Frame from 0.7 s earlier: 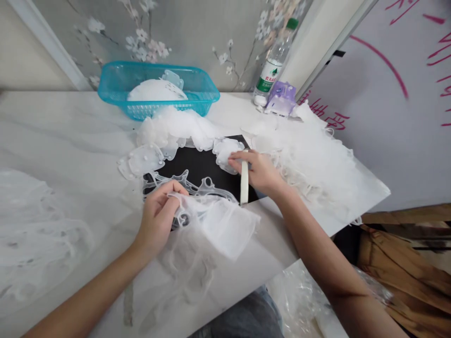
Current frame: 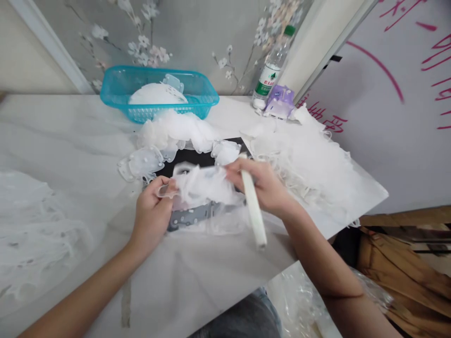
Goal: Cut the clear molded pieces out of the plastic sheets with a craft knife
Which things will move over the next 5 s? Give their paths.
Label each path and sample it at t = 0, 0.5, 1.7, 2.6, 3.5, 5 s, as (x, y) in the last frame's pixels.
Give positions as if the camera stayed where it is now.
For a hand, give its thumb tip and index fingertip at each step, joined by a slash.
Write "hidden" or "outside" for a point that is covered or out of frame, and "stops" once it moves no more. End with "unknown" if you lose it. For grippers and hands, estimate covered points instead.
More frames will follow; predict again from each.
white craft knife: (252, 205) (242, 200) (221, 213) (243, 175) (228, 193) (320, 149)
translucent molded plastic sheet: (202, 195) (200, 199) (196, 203) (205, 208) (200, 198) (200, 186)
clear molded plastic piece: hidden hidden hidden hidden (202, 190) (298, 139)
left hand: (180, 181)/(174, 193) (195, 189)/(191, 187) (204, 204)/(202, 181) (192, 211)/(196, 188) (196, 211)/(196, 208) (183, 212)/(175, 215)
right hand: (227, 173)/(228, 180) (219, 187)/(218, 181) (209, 194)/(198, 194) (236, 161)/(234, 158) (215, 177)/(214, 176) (312, 129)/(304, 134)

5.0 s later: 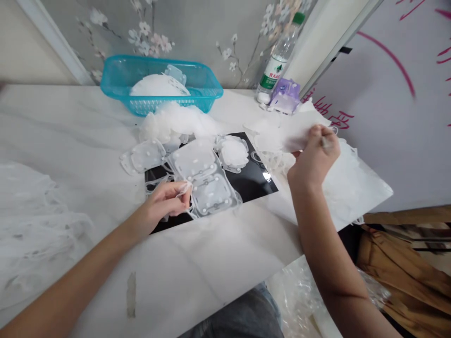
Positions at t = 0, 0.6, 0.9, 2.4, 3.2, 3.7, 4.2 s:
white craft knife: (326, 144) (224, 188) (217, 193) (311, 146) (243, 191) (249, 184) (236, 184)
translucent molded plastic sheet: (203, 180) (193, 180) (191, 187) (203, 193) (189, 193) (188, 201) (190, 204)
left hand: (185, 206)/(177, 209) (180, 202)/(169, 201) (176, 219)/(161, 216) (197, 203)/(201, 206) (201, 186)/(189, 185) (202, 189)/(183, 204) (196, 188)/(183, 203)
right hand: (318, 123)/(310, 128) (212, 177)/(204, 166) (203, 187)/(195, 179) (313, 116)/(301, 131) (223, 166)/(220, 165) (222, 163)/(224, 163) (223, 163)/(224, 156)

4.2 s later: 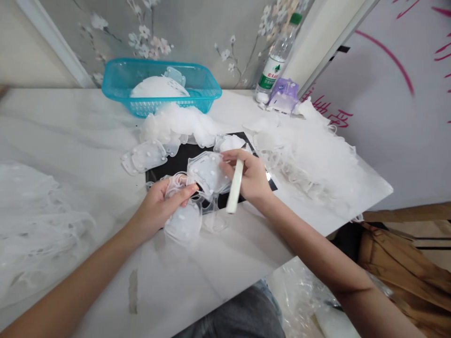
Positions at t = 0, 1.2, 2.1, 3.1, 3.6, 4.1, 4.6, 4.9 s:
white craft knife: (236, 183) (326, 148) (246, 194) (235, 199) (292, 158) (290, 155) (212, 223) (275, 196)
translucent molded plastic sheet: (190, 202) (198, 203) (194, 198) (191, 188) (208, 186) (197, 192) (182, 233) (197, 190)
clear molded plastic piece: (209, 173) (306, 129) hidden hidden hidden hidden hidden hidden
clear molded plastic piece: hidden hidden (189, 208) (191, 180) (262, 145) (280, 125) hidden hidden
left hand: (196, 187)/(184, 201) (202, 205)/(200, 207) (202, 200)/(200, 188) (199, 190)/(198, 189) (204, 198)/(204, 200) (191, 220)/(180, 224) unknown
right hand: (223, 162)/(224, 156) (332, 123)/(317, 133) (215, 174)/(236, 171) (207, 181)/(212, 172) (274, 134)/(268, 142) (293, 128)/(284, 130) (181, 234)/(168, 209) (241, 177)/(237, 178)

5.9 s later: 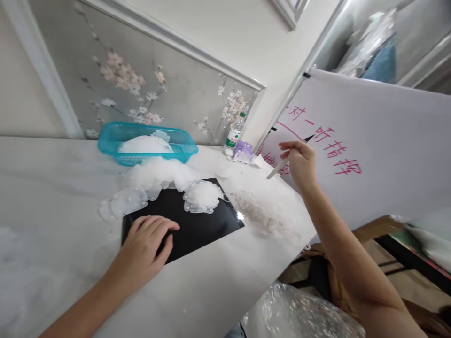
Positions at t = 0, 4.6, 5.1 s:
white craft knife: (285, 161) (233, 192) (233, 192)
right hand: (289, 155)/(277, 148) (184, 209)/(197, 182) (182, 202)/(188, 181)

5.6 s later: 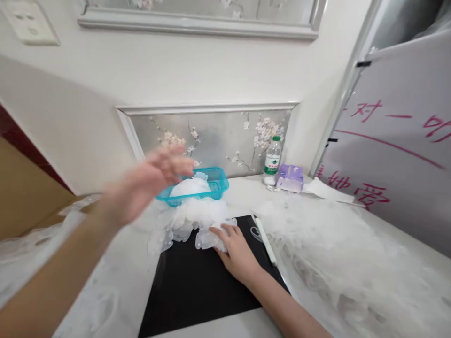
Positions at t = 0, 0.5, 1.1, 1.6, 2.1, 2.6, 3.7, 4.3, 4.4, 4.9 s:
stack of clear molded pieces: (214, 235) (221, 240) (224, 235) (223, 235) (220, 237) (216, 237) (225, 241) stops
clear molded plastic piece: hidden hidden hidden (205, 240) (201, 236) (201, 240) (202, 269) (202, 276) (202, 273) (196, 282)
clear molded plastic piece: hidden hidden hidden hidden hidden hidden hidden hidden (226, 247) (194, 274)
right hand: (219, 247)/(210, 231) (207, 275)/(220, 226) (222, 244)/(232, 223) (234, 230)/(235, 227) (235, 232)/(234, 232) (235, 235)/(233, 233) (235, 234)/(233, 234) (227, 238)/(227, 240) (230, 235)/(228, 238) (201, 287)/(204, 290)

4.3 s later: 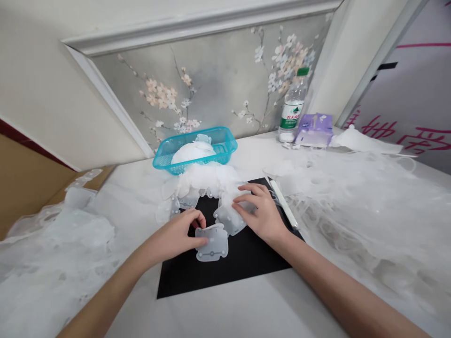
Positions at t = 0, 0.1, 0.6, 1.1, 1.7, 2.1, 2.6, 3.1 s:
clear molded plastic piece: (211, 242) (211, 240) (205, 248) (210, 244) (208, 246) (200, 257) stops
clear molded plastic piece: hidden (235, 214) (201, 244) (203, 247) (199, 250) (196, 250) (194, 249) (198, 257)
clear molded plastic piece: hidden hidden hidden hidden (237, 208) (192, 241) (193, 243) (196, 259)
left hand: (209, 239)/(203, 232) (210, 233)/(202, 231) (203, 211)/(211, 223) (207, 231)/(215, 219) (201, 238)/(208, 231) (200, 229)/(207, 230) stops
right hand: (236, 204)/(236, 205) (239, 201)/(237, 204) (210, 259)/(213, 260) (238, 208)/(234, 207) (246, 201)/(243, 198) (209, 251)/(201, 254) (209, 257)/(202, 242) (216, 240)/(210, 241)

